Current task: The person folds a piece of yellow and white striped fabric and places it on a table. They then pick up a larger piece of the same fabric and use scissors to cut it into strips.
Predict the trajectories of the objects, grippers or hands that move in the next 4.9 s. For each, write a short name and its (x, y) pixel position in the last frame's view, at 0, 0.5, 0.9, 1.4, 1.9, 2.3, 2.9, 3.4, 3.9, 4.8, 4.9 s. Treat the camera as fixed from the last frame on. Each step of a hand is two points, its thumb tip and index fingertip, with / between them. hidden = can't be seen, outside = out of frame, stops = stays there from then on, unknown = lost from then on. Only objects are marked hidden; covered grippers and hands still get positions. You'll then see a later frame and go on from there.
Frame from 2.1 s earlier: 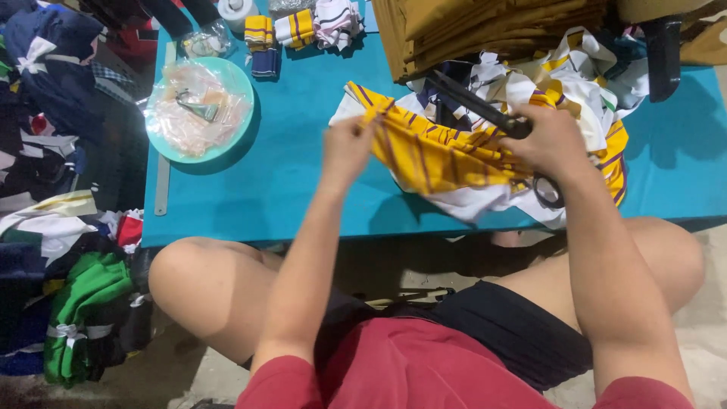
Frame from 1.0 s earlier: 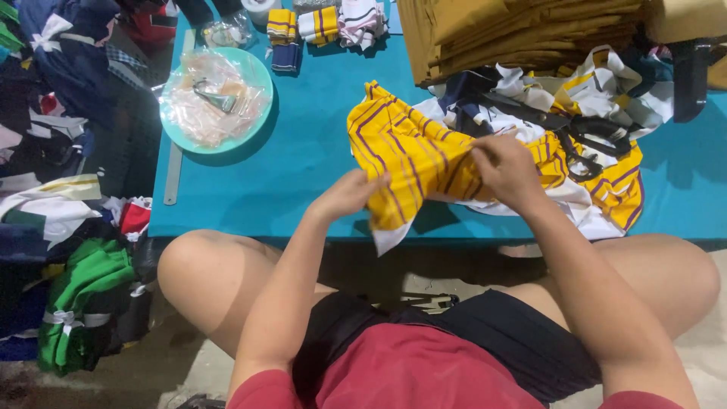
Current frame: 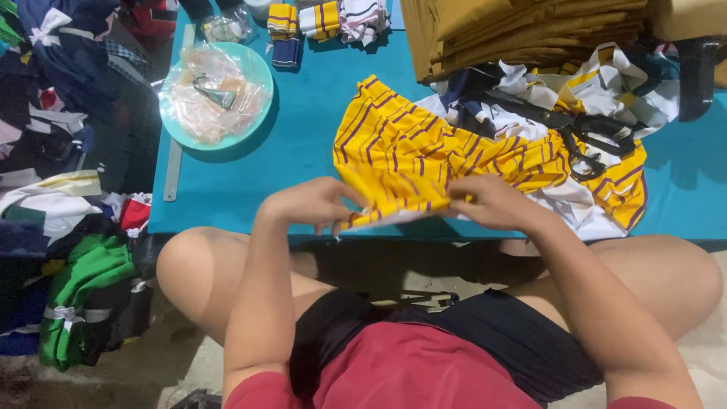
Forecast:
yellow striped fabric with white edge: (443, 161) (451, 162) (451, 145) (452, 146) (451, 150) (456, 154) (460, 161) (458, 158) stops
large black scissors: (559, 120) (559, 120) (559, 120) (559, 120) (559, 120) (559, 120) (557, 122) (584, 138) (557, 145) (430, 192) (433, 192)
left hand: (348, 216)/(366, 204) (396, 105)/(371, 83) (412, 35)/(403, 12) (405, 189)/(401, 188) (388, 154)/(387, 153) (377, 188)/(370, 152) (374, 194)/(389, 185) (369, 191)/(388, 182) (373, 167)/(341, 131) (438, 246)/(440, 232) (430, 230)/(434, 222)
right hand: (451, 206)/(440, 198) (444, 215)/(437, 188) (456, 181)/(458, 183) (466, 160)/(465, 151) (433, 223)/(435, 194) (506, 151)/(506, 137) (543, 127)/(563, 100) (581, 151)/(598, 131) (559, 135)/(543, 152) (443, 173)/(440, 175) (445, 177)/(439, 185)

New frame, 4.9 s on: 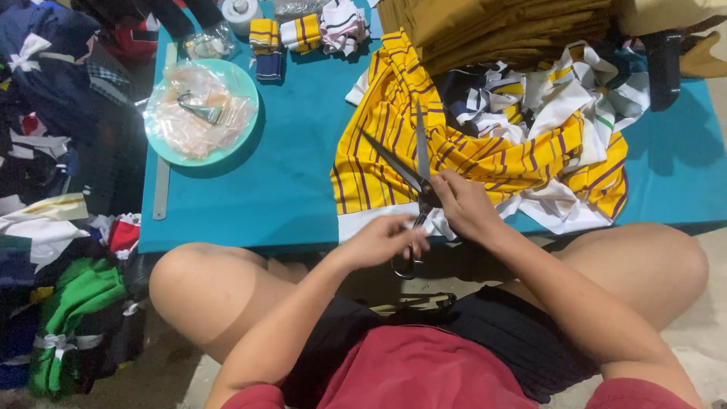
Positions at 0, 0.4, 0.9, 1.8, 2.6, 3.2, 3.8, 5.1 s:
yellow striped fabric with white edge: (449, 153) (449, 153) (449, 153) (452, 152) (453, 143) (450, 137) (449, 148) (459, 142)
large black scissors: (425, 193) (383, 222) (354, 213) (435, 162) (545, 68) (449, 154) (510, 91) (413, 273)
left hand: (425, 231)/(428, 223) (362, 175)/(391, 177) (321, 176)/(337, 168) (375, 176)/(353, 169) (370, 172)/(383, 168) (360, 189)/(375, 172) (358, 213)/(384, 216) (379, 169)/(370, 138)
right hand: (436, 177)/(430, 186) (395, 221)/(394, 243) (387, 256)/(387, 220) (434, 211)/(438, 169) (543, 111)/(562, 84) (475, 189)/(467, 159) (513, 127)/(525, 108) (449, 306)/(408, 296)

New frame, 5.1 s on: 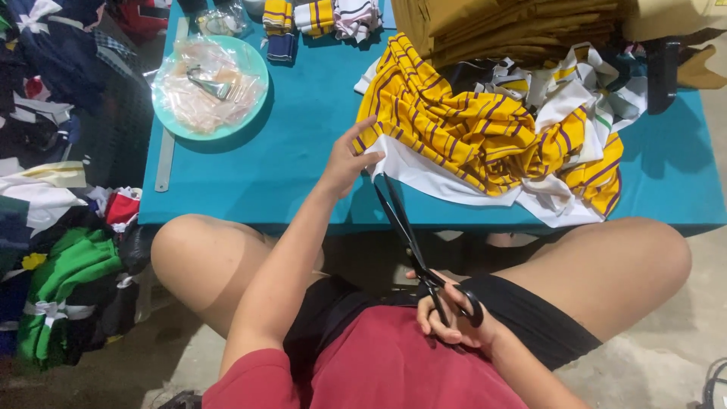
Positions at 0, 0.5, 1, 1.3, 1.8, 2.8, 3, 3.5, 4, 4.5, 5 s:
large black scissors: (415, 252) (406, 242) (403, 234) (403, 233) (406, 231) (407, 227) (408, 227) (407, 227) (407, 228) (407, 230) (403, 233)
left hand: (386, 152)/(379, 121) (380, 161)/(376, 129) (386, 187)/(380, 125) (389, 189)/(384, 126) (386, 155)/(389, 131) (399, 194)/(393, 131) (401, 196)/(393, 132) (399, 198)/(392, 131) (399, 199)/(392, 132) (392, 165)/(391, 130) (375, 148)/(392, 130)
right hand: (448, 285)/(408, 275) (426, 281)/(396, 263) (405, 276)/(391, 253) (399, 276)/(393, 249) (396, 279)/(397, 248) (405, 278)/(395, 243) (403, 276)/(396, 243) (397, 275)/(395, 244) (398, 276)/(397, 243) (398, 279)/(397, 247) (396, 283)/(394, 251)

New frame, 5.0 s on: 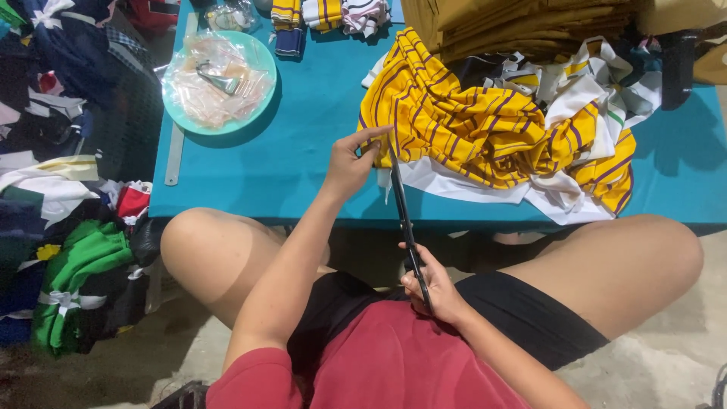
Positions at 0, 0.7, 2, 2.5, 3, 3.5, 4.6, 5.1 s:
left hand: (380, 145)/(396, 126) (389, 157)/(394, 126) (404, 185)/(392, 123) (393, 156)/(395, 121) (403, 182)/(392, 120) (406, 183)/(388, 117) (404, 176)/(390, 122) (405, 177)/(388, 122)
right hand: (399, 279)/(398, 247) (406, 277)/(400, 246) (404, 271)/(403, 240) (401, 275)/(401, 243) (408, 272)/(402, 240) stops

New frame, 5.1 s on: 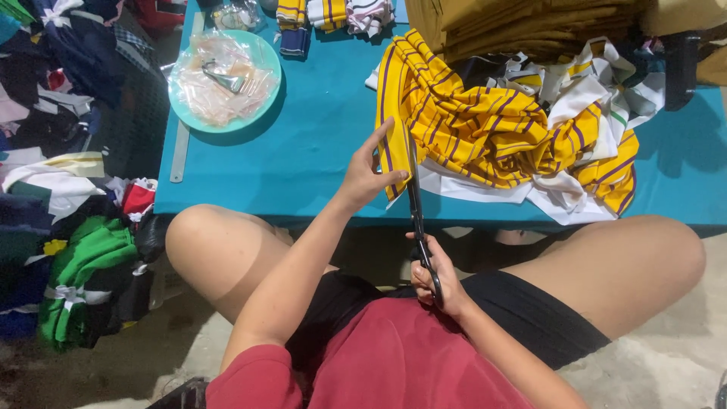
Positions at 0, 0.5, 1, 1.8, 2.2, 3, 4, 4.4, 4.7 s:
yellow striped fabric with white edge: (475, 127) (476, 127) (475, 128) (465, 133) (463, 124) (467, 128) (466, 131) (463, 129) (459, 127)
large black scissors: (418, 222) (418, 218) (416, 220) (465, 149) (458, 143) (543, 116) (548, 110) (464, 151) (470, 138)
left hand: (407, 174)/(392, 120) (409, 175)/(392, 118) (401, 162)/(388, 121) (354, 151)/(371, 129) (369, 141)/(376, 122) (383, 170)/(408, 158) (409, 179)/(426, 169) (405, 161)/(416, 144) (408, 178)/(417, 157)
right hand: (413, 267)/(407, 237) (412, 264)/(407, 236) (406, 265)/(405, 236) (475, 201)/(482, 161) (464, 190)/(474, 151) (504, 161)/(534, 135) (500, 152)/(537, 132) (459, 194)/(481, 161) (479, 190)/(487, 148)

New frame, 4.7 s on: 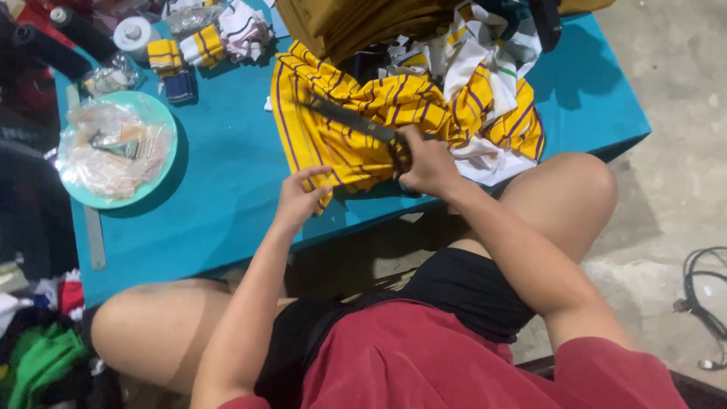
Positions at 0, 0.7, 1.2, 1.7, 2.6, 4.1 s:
yellow striped fabric with white edge: (361, 125) (388, 107) (371, 106) (366, 115) (365, 112) (360, 113)
large black scissors: (378, 132) (394, 110) (471, 54) (407, 89) (434, 76) (365, 133)
left hand: (329, 190)/(331, 167) (359, 115)/(356, 90) (349, 162)/(352, 131) (352, 178)/(357, 159) (321, 149)/(331, 140) (298, 157)/(305, 129)
right hand: (404, 178)/(397, 136) (400, 162)/(411, 133) (436, 111)/(466, 77) (406, 144)/(419, 109) (412, 128)/(435, 96) (382, 173)/(388, 143)

